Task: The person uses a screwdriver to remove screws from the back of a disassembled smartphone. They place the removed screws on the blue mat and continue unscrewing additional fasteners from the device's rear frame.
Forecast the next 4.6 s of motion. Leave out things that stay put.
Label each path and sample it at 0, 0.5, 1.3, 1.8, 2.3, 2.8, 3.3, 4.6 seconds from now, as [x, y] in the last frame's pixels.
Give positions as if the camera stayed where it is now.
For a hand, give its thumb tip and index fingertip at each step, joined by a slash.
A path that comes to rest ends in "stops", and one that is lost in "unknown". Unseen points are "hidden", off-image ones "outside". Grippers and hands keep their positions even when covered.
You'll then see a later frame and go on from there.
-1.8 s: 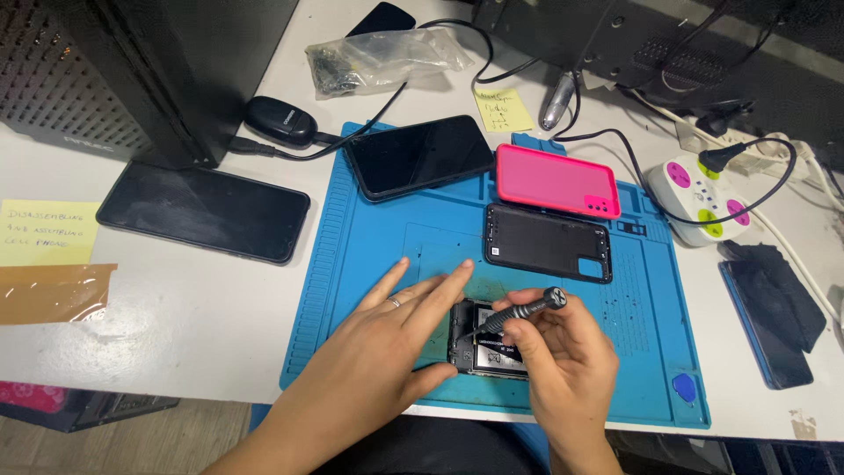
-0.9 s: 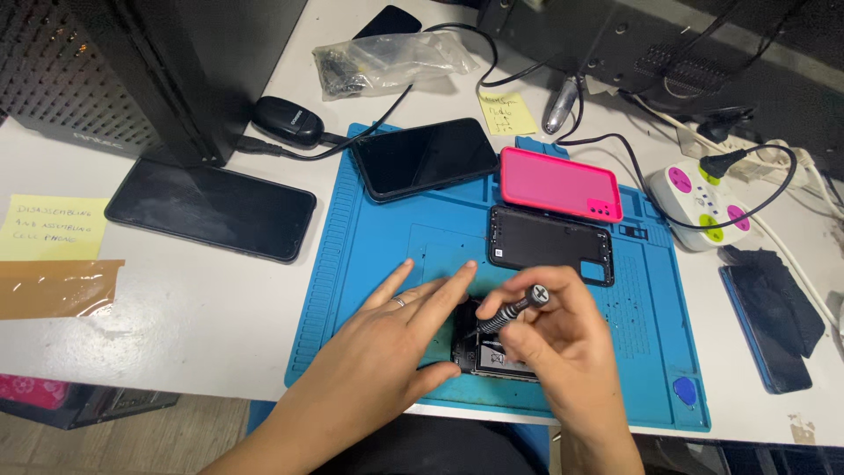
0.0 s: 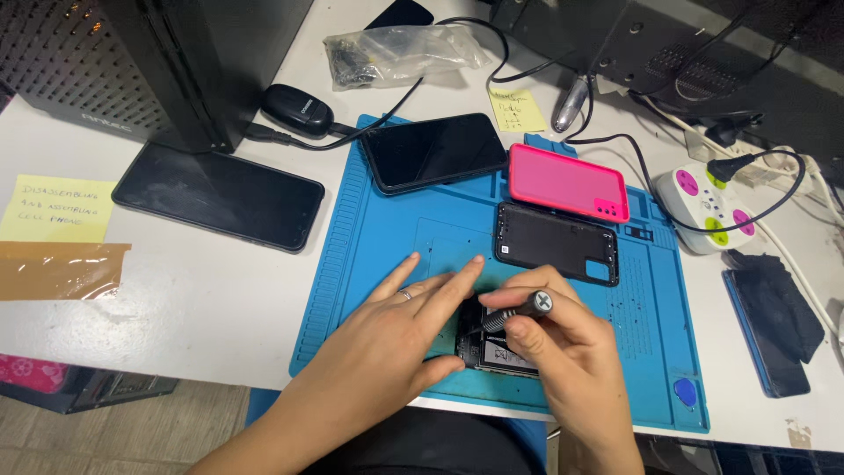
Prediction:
precision screwdriver: [506, 317] [505, 317] [511, 317] [505, 319] [510, 318] [522, 350] [513, 356] [510, 321]
right hand: [510, 316]/[483, 302] [521, 317]/[492, 299] [502, 325]/[517, 298] [511, 320]/[495, 304] [513, 322]/[510, 305] [521, 356]/[533, 340] [510, 363]/[524, 348] [523, 328]/[506, 287]

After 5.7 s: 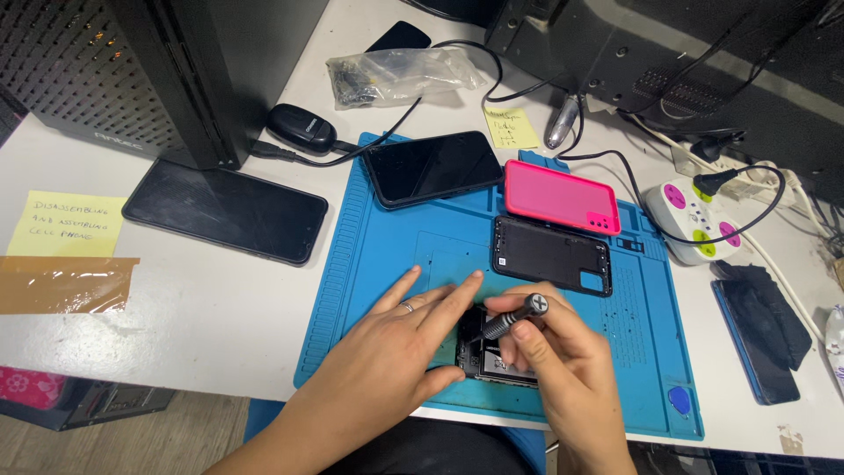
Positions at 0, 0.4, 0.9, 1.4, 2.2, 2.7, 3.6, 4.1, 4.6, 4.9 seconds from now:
precision screwdriver: [505, 321] [508, 323] [505, 330] [518, 357] [464, 392] [461, 396] [631, 369] [596, 307] [596, 288] [614, 299]
opened smartphone with exposed battery: [521, 350] [522, 349] [521, 349] [524, 348] [525, 350] [525, 352] [527, 352] [530, 348] [522, 306] [537, 300]
left hand: [460, 377]/[481, 278] [458, 374]/[482, 276] [456, 375]/[481, 278] [459, 373]/[480, 275] [458, 374]/[481, 276] [458, 375]/[480, 278] [466, 388]/[486, 281] [458, 355]/[533, 298] [441, 335]/[446, 240] [434, 325]/[443, 248]
right hand: [519, 322]/[490, 305] [518, 326]/[497, 310] [522, 333]/[493, 311] [524, 362]/[521, 346] [450, 427]/[446, 408] [445, 437]/[439, 423] [638, 377]/[633, 361] [533, 359]/[558, 324] [538, 317]/[558, 311] [551, 311]/[575, 308]

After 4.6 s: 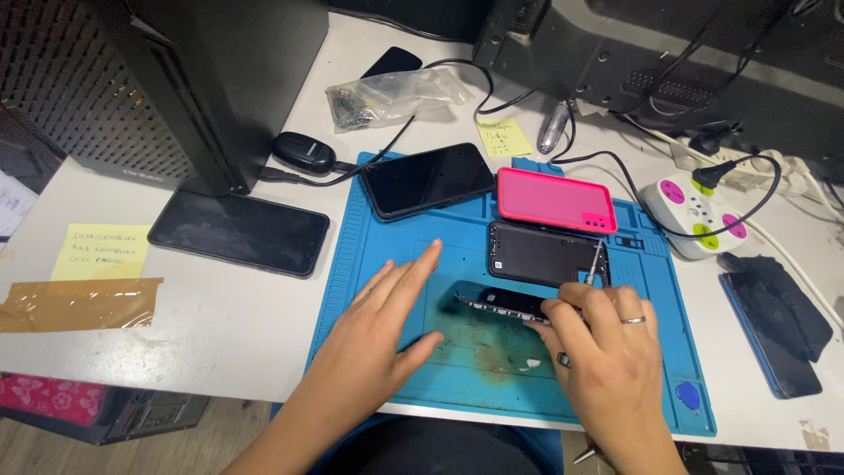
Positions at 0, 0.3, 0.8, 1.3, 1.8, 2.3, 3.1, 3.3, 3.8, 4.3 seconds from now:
precision screwdriver: [587, 285] [604, 295] [599, 367] [686, 375] [791, 384] [781, 378] [727, 358] [707, 356] [576, 439] [516, 438]
opened smartphone with exposed battery: [520, 307] [533, 301] [529, 368] [514, 362] [527, 367] [527, 367] [523, 363] [525, 363] [517, 356] [517, 357]
left hand: [440, 338]/[438, 247] [433, 329]/[436, 255] [415, 310]/[434, 319] [458, 272]/[449, 269] [620, 313]/[619, 313] [645, 313]/[643, 315] [469, 401]/[482, 291] [473, 397]/[487, 292] [459, 386]/[481, 320] [456, 385]/[479, 331]
right hand: [533, 316]/[552, 310] [544, 310]/[567, 306] [548, 364]/[556, 355] [523, 352]/[529, 327] [779, 367]/[763, 356] [759, 358]/[774, 354] [723, 352]/[740, 344] [696, 350]/[718, 340] [556, 444]/[568, 424] [507, 445]/[512, 433]

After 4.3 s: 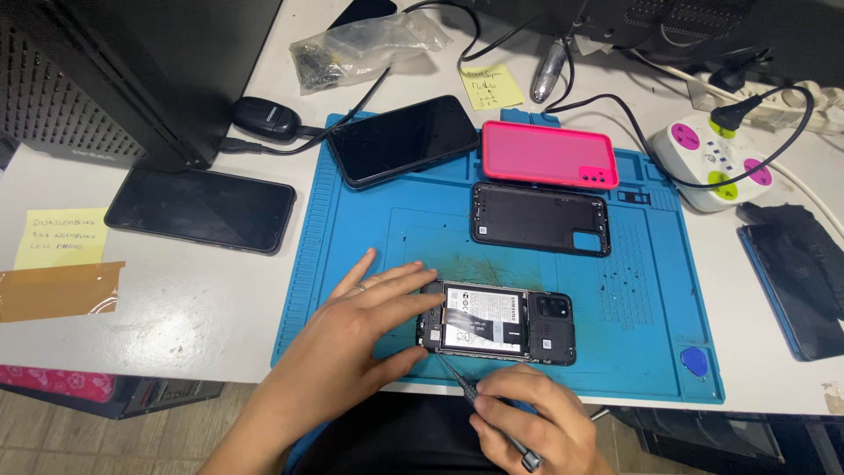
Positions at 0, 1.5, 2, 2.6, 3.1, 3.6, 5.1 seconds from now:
precision screwdriver: [485, 409] [481, 381] [463, 431] [437, 389] [438, 383] [445, 398] [450, 384]
left hand: [426, 355]/[447, 299] [429, 355]/[447, 303] [427, 356]/[444, 304] [425, 356]/[441, 305] [432, 358]/[444, 310] [427, 365]/[446, 306] [437, 361]/[426, 243]
right hand: [476, 416]/[480, 404] [463, 388]/[465, 360] [440, 421]/[442, 392] [439, 424]/[434, 428] [435, 426]/[435, 428] [443, 425]/[441, 407] [444, 423]/[448, 395]

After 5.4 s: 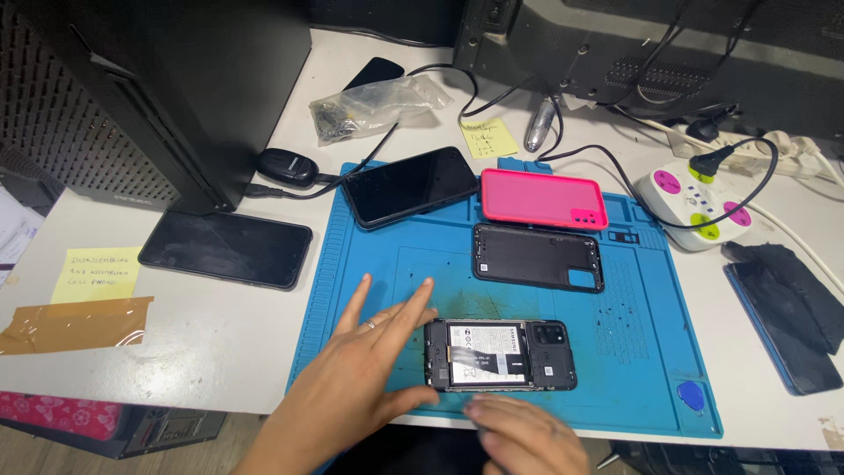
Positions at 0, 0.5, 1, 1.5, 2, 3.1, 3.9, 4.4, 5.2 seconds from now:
precision screwdriver: [473, 389] [514, 343] [512, 344] [468, 301] [462, 292] [477, 283] [474, 278] [475, 280] [484, 285]
left hand: [439, 403]/[431, 280] [445, 391]/[441, 287] [444, 393]/[443, 293] [443, 395]/[440, 270] [441, 400]/[435, 273] stops
right hand: [476, 451]/[475, 421] [507, 350]/[511, 328] [500, 346]/[501, 327] [469, 310]/[450, 290] [453, 295]/[436, 290] [456, 288]/[476, 280] [458, 287]/[458, 277] [468, 286]/[455, 267] [478, 287]/[478, 278]

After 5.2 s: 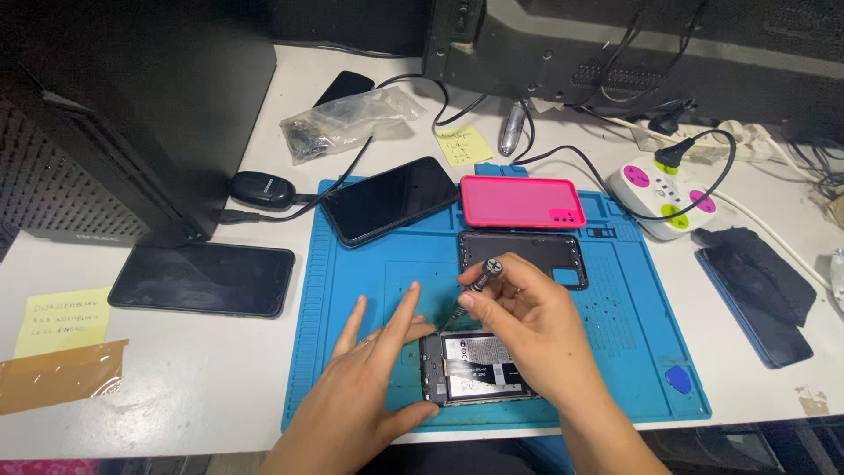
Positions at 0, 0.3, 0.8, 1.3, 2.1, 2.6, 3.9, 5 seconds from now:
precision screwdriver: [470, 294] [469, 292] [466, 289] [511, 282] [716, 305] [715, 306] [675, 327] [673, 328]
small black plastic cover plate: [434, 368] [434, 368] [434, 368] [434, 368] [434, 368] [434, 368] [424, 281] [449, 262]
left hand: [436, 413]/[418, 286] [437, 414]/[418, 287] [436, 413]/[419, 287] [429, 361]/[435, 332] [589, 313]/[589, 313] [582, 308]/[586, 302] [412, 273]/[415, 272] [332, 184]/[342, 196]
right hand: [464, 297]/[463, 288] [465, 288]/[461, 279] [467, 266]/[472, 288] [518, 269]/[509, 269] [739, 298]/[720, 294] [740, 300]/[718, 297] [695, 320]/[685, 312] [696, 318]/[681, 311]

